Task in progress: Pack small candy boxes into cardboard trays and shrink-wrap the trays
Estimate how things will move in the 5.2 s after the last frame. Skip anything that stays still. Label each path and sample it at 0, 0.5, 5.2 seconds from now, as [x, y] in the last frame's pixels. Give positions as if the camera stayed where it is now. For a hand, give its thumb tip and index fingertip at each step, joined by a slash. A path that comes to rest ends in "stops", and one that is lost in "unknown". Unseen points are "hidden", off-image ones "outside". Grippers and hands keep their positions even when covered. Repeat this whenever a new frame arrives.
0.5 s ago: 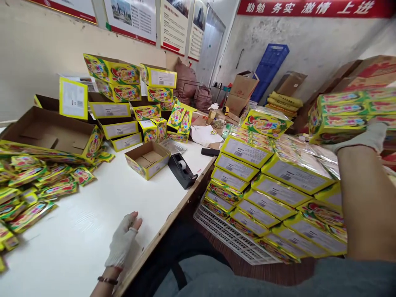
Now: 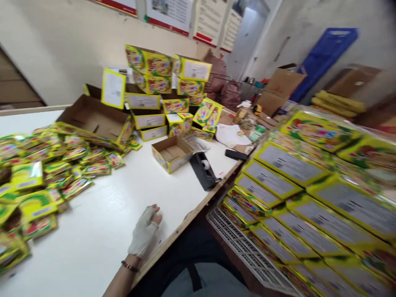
left hand: [162, 215]/[159, 210] [160, 225]/[164, 219] [126, 274]/[121, 260]

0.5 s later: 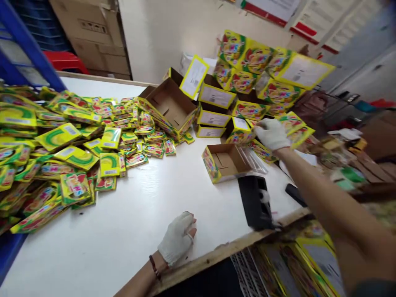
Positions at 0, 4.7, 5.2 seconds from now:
small yellow-green candy box: hidden [159, 241] [190, 220]
small yellow-green candy box: hidden [188, 237] [182, 267]
left hand: [193, 231]/[197, 225] [152, 259]/[151, 243] [187, 246]/[181, 218]
right hand: [258, 125]/[255, 126] [191, 228]/[191, 230] [199, 205]/[185, 204]

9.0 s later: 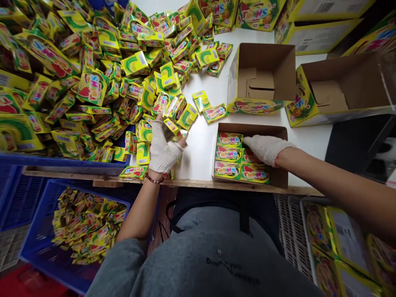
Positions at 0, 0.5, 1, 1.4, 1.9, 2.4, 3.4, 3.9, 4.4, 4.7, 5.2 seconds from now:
small yellow-green candy box: [171, 128] [227, 142] [242, 146] [258, 141] [257, 142] [255, 140] [259, 139] [261, 138] [255, 143] stops
small yellow-green candy box: [169, 151] [169, 151] [169, 151] [169, 151] [169, 151] [169, 151] [169, 151] [169, 151] [175, 152] [178, 152] [244, 160]
left hand: [187, 138]/[169, 114] [240, 156]/[222, 124] [247, 161]/[231, 131] [240, 158]/[242, 155] [244, 159]/[241, 150] [240, 161]/[240, 146] [261, 155]/[275, 147] [256, 162]/[268, 147] [201, 148]/[199, 143] [184, 158]/[170, 144] [165, 157]/[166, 152]
right hand: [249, 156]/[248, 151] [251, 153]/[251, 153] [249, 136]/[243, 141] [272, 135]/[268, 139] [269, 135]/[260, 138] [259, 137]/[257, 141] [281, 126]/[271, 128] [275, 125]/[264, 128] [276, 129]/[271, 129] [268, 133]/[263, 124] [249, 159]/[244, 156]

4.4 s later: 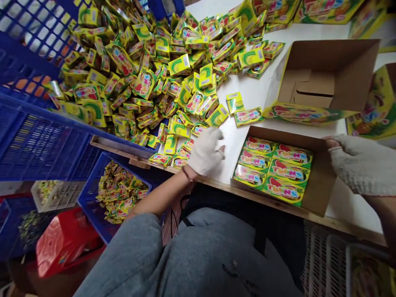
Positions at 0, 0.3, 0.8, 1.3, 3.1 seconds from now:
open cardboard tray: [283, 169] [274, 169] stops
small yellow-green candy box: [199, 146] [202, 147] [272, 169] [248, 180] [249, 180]
small yellow-green candy box: [181, 162] [183, 162] [186, 163] [194, 151] [252, 162]
left hand: [225, 147]/[224, 142] [206, 154]/[196, 139] [189, 149]/[190, 145] [193, 157]/[191, 156] [242, 145]/[240, 127]
right hand: [326, 142]/[319, 142] [311, 143]/[307, 133] [279, 169]/[273, 165] [253, 172]/[251, 177] [264, 139]/[255, 141]

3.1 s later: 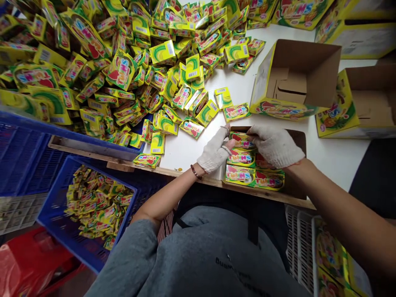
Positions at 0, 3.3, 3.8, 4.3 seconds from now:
small yellow-green candy box: [192, 128] hidden [271, 162] [271, 162]
left hand: [233, 141]/[229, 124] [184, 128]/[172, 118] [182, 133]/[180, 124] [258, 150]/[260, 141]

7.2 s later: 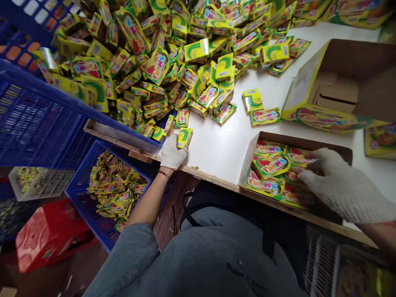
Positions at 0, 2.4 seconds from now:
small yellow-green candy box: [184, 138] [264, 144]
left hand: [186, 146]/[181, 139] [248, 128]/[247, 124]
right hand: [291, 165]/[285, 156] [279, 150]/[266, 141]

